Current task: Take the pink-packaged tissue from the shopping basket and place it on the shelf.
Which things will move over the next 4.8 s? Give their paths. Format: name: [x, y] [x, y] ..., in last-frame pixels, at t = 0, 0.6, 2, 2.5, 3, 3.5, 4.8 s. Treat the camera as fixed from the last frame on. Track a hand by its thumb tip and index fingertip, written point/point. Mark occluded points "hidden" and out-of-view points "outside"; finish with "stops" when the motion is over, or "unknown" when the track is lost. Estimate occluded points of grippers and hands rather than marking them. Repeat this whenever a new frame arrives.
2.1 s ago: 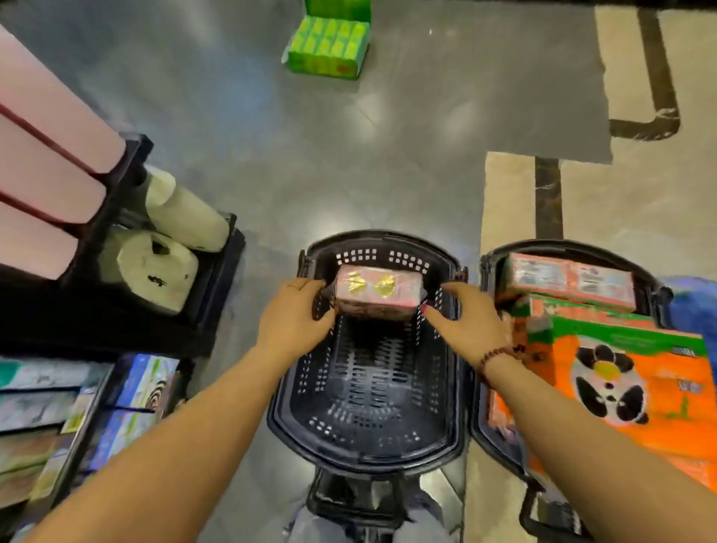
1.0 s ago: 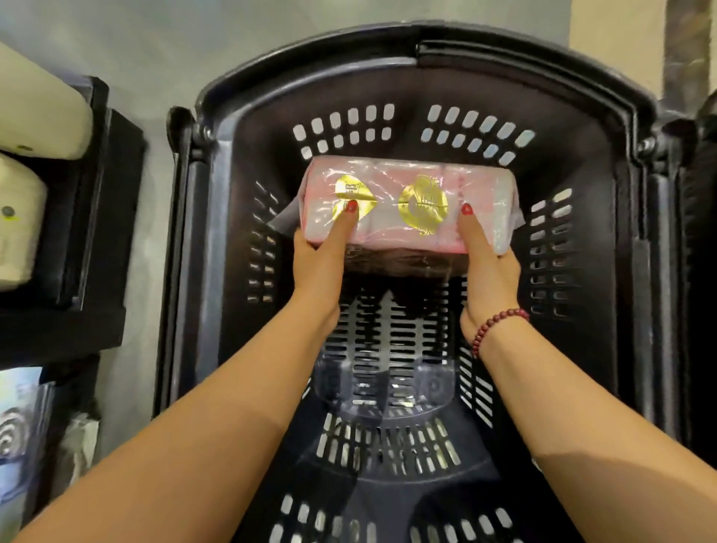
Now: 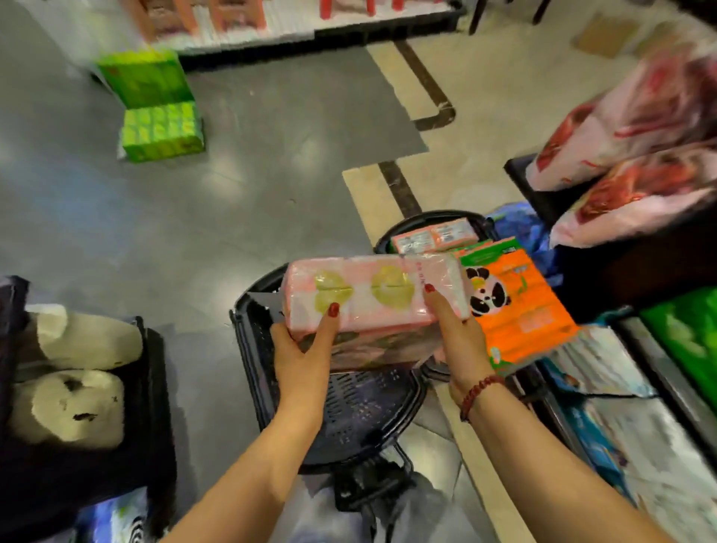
pink tissue pack with gold heart: [375, 308] outside hidden hidden hidden hidden hidden
left hand: [335, 314]/[311, 305] outside unknown
right hand: [425, 294]/[428, 286] outside unknown

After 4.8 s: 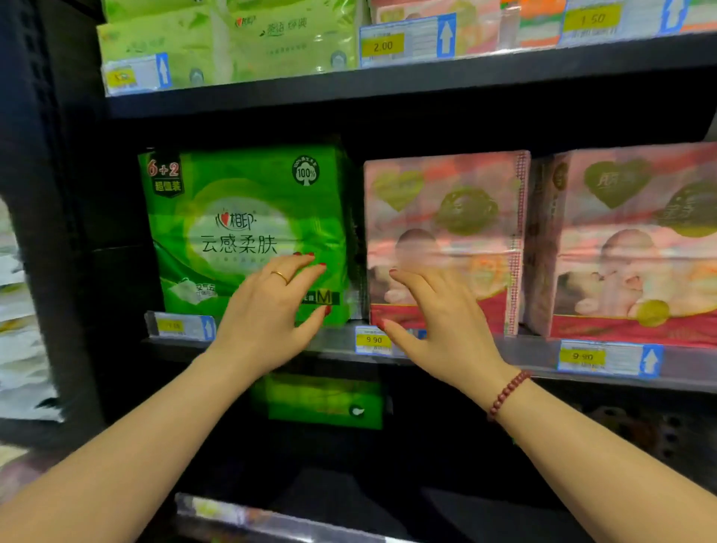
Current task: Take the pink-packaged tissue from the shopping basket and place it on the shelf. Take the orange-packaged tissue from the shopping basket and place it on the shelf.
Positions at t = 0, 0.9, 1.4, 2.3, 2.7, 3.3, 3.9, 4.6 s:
right hand: [382, 321]/[393, 276] outside outside outside outside outside outside outside

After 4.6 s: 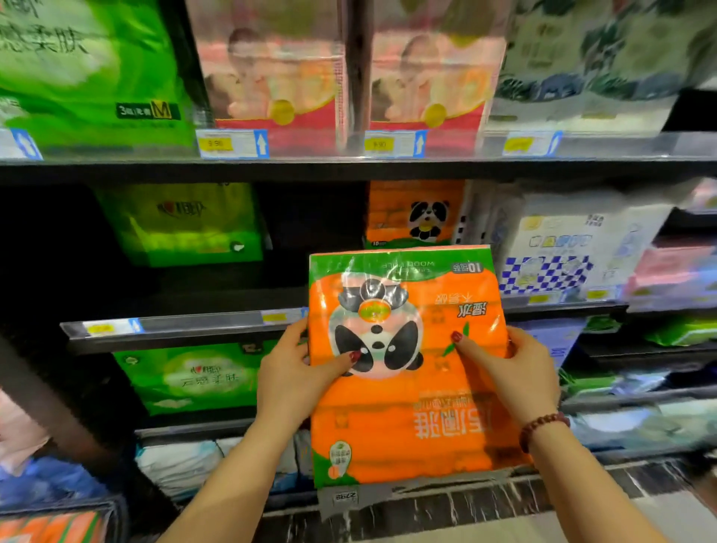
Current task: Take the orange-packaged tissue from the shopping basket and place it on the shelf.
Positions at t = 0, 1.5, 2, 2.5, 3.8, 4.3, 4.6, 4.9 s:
orange panda tissue pack: [412, 367] [424, 231] [424, 225] [425, 218] [433, 212] stops
left hand: [356, 355]/[323, 318] [389, 238]/[376, 213] unknown
right hand: [455, 336]/[474, 338] [460, 233]/[470, 236] unknown

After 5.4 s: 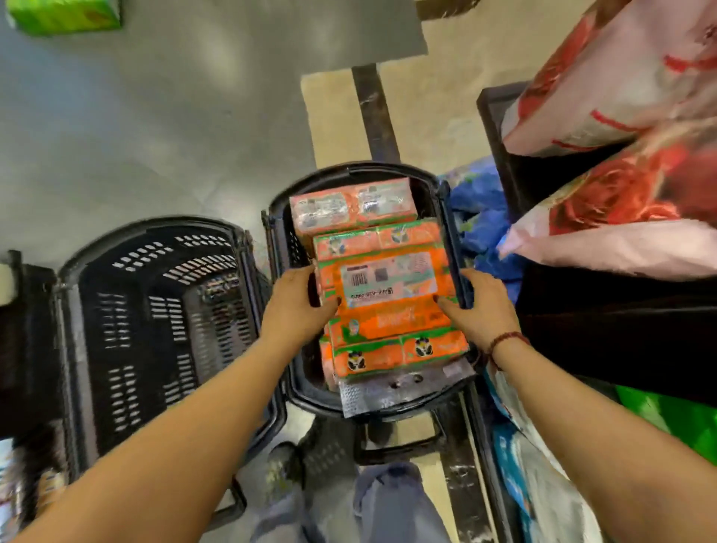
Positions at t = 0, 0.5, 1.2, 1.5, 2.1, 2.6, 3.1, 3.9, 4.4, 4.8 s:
orange panda tissue pack: [389, 297] [388, 295] [365, 352] [355, 524] hidden hidden hidden hidden hidden hidden
left hand: [337, 299]/[316, 268] [357, 309]/[334, 285] [307, 376]/[283, 327] [255, 539]/[247, 432] unknown
right hand: [437, 300]/[458, 276] [414, 290]/[447, 274] [416, 348]/[446, 328] [451, 535]/[495, 520] unknown

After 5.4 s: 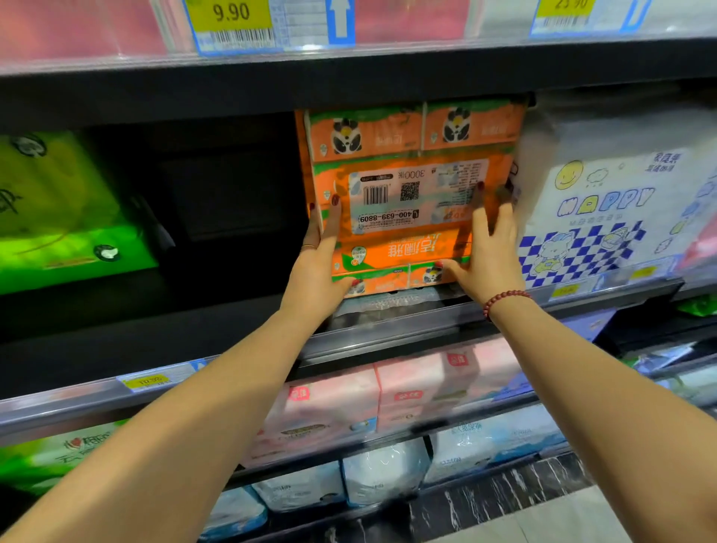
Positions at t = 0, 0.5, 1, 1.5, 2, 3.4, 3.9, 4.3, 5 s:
orange panda tissue pack: [412, 199] [391, 222] stops
left hand: [355, 278]/[339, 225] [293, 345]/[265, 275] outside unknown
right hand: [441, 260]/[471, 212] [444, 330]/[450, 267] outside outside outside outside outside outside outside

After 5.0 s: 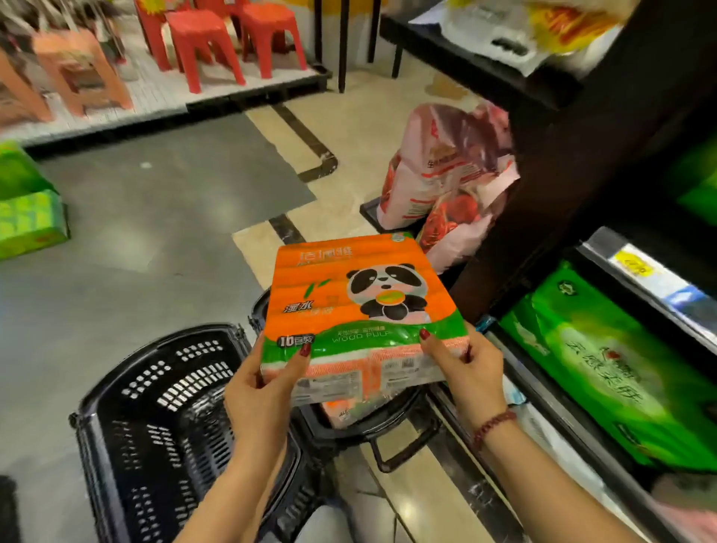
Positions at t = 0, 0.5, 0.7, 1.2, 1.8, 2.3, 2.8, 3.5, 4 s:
orange panda tissue pack: [361, 313] outside outside outside outside hidden hidden hidden hidden
left hand: [305, 359]/[280, 322] outside outside outside outside unknown
right hand: [422, 339]/[428, 325] outside unknown

